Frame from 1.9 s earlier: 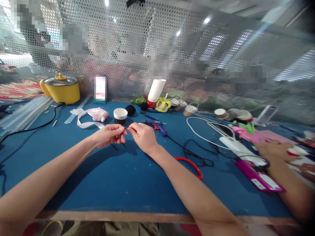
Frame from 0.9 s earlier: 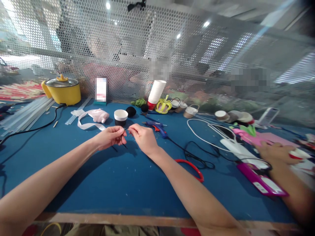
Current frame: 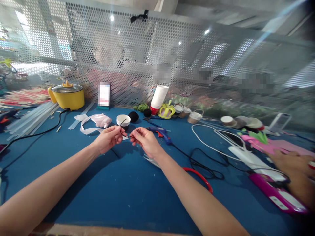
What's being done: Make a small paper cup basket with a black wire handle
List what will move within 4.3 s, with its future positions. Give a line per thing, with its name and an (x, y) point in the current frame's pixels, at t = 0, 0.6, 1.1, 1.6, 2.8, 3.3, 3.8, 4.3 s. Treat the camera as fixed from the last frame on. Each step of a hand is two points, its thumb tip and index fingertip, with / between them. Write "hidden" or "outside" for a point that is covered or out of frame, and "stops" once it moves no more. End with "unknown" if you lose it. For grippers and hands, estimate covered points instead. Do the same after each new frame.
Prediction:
short black wire: (127, 136) (130, 146) (128, 147) (129, 136) stops
left hand: (121, 128)/(123, 132) (129, 134)/(127, 139) (131, 138)/(131, 142) (123, 128)/(124, 130) (123, 128)/(124, 129) (125, 131)/(126, 130) (121, 127)/(125, 133) (121, 127)/(125, 132)
right hand: (131, 131)/(132, 134) (138, 124)/(138, 132) (131, 130)/(135, 137) (138, 127)/(136, 129) (143, 130)/(141, 132) stops

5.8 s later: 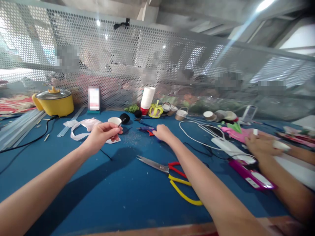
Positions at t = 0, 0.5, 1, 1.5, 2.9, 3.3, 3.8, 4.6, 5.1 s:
short black wire: (119, 128) (116, 133) (115, 135) (116, 135) (118, 137) stops
blue hot glue gun: (149, 130) (150, 120) (148, 140) (147, 141) stops
left hand: (120, 129)/(120, 130) (118, 138)/(118, 138) (118, 139)/(118, 138) (118, 140)/(119, 140) stops
right hand: (152, 131)/(152, 131) (150, 129)/(150, 126) (142, 145)/(144, 146) (142, 146)/(143, 146) stops

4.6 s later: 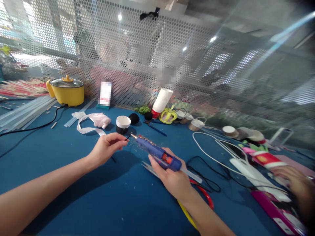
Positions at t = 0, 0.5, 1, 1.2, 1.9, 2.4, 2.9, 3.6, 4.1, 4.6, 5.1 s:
short black wire: (126, 139) (126, 139) (127, 144) (128, 146) (122, 139) stops
blue hot glue gun: (157, 152) (158, 152) (161, 151) (163, 149) (168, 147) (164, 150) stops
left hand: (127, 143)/(127, 142) (128, 143)/(128, 142) (128, 139)/(128, 141) (128, 141)/(127, 143) (118, 129)/(120, 130) (118, 131)/(119, 131) stops
right hand: (153, 155)/(150, 155) (153, 155)/(151, 156) (152, 156)/(154, 156) (154, 154)/(154, 155) (157, 152)/(153, 155) (155, 158)/(149, 157) (155, 156)/(149, 157) (155, 156)/(151, 158) (155, 155)/(151, 157) (155, 156)/(154, 163) unknown

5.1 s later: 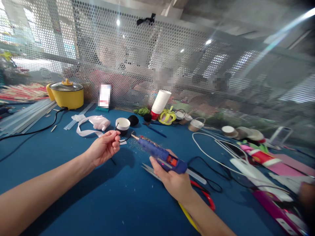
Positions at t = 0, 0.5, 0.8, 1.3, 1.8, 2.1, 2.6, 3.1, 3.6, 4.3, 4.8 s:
short black wire: (121, 140) (122, 140) (121, 140) (122, 140) (123, 143) (120, 151) (117, 150) (114, 139) (116, 142) (116, 150) (118, 142)
blue hot glue gun: (163, 153) (163, 153) (160, 156) (163, 153) (164, 152) (162, 150) (162, 147) (162, 141) (162, 137) (160, 139) (160, 139)
left hand: (116, 134)/(118, 133) (117, 134)/(118, 134) (116, 134)/(118, 133) (117, 135)/(119, 133) (119, 134)/(119, 134) (123, 135)/(123, 138) (121, 135)/(120, 138) (116, 128)/(116, 131) (117, 128)/(118, 131) (123, 135)/(121, 140) (125, 139)/(125, 135)

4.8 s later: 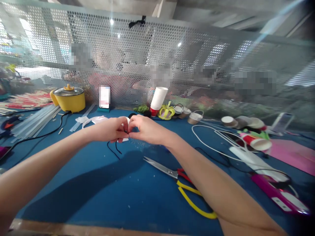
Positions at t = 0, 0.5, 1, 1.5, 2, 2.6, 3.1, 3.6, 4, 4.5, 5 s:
short black wire: (121, 138) (128, 109) (126, 109) (124, 109) (124, 110) (124, 111) stops
left hand: (126, 135)/(126, 131) (123, 113)/(122, 115) (121, 113)/(120, 114) (120, 113)/(119, 115) (119, 114)/(119, 115) (120, 114)/(119, 116) (125, 128)/(121, 112) (126, 128)/(122, 112) (127, 129)/(123, 112) stops
right hand: (128, 134)/(128, 136) (134, 113)/(133, 113) (131, 111)/(131, 112) (129, 112)/(129, 113) (129, 113)/(128, 114) stops

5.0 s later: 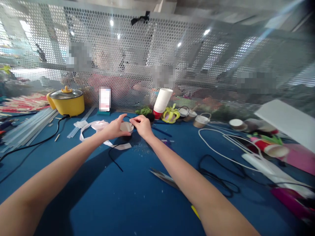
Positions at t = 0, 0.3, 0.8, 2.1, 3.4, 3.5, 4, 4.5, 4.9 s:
short black wire: (128, 117) (128, 117) (129, 118) (162, 139) (161, 145) (160, 143) (155, 140) (159, 144) (159, 143)
black and white paper cup: (127, 129) (126, 129) (127, 130) (149, 173) (149, 177) (148, 175) (143, 154) (142, 158) (142, 158)
left hand: (130, 134)/(127, 115) (129, 134)/(127, 115) (130, 134)/(127, 115) (135, 181)/(157, 157) (133, 177)/(162, 172) (132, 175)/(160, 169) (131, 168)/(147, 138) (130, 173)/(147, 141) (130, 173)/(148, 142)
right hand: (130, 119)/(130, 122) (130, 120)/(129, 122) (132, 122)/(131, 123) (165, 136)/(150, 131) (152, 142)/(145, 147) (152, 142)/(142, 139) (170, 183)/(157, 162) (159, 177)/(156, 175) (159, 175)/(155, 175)

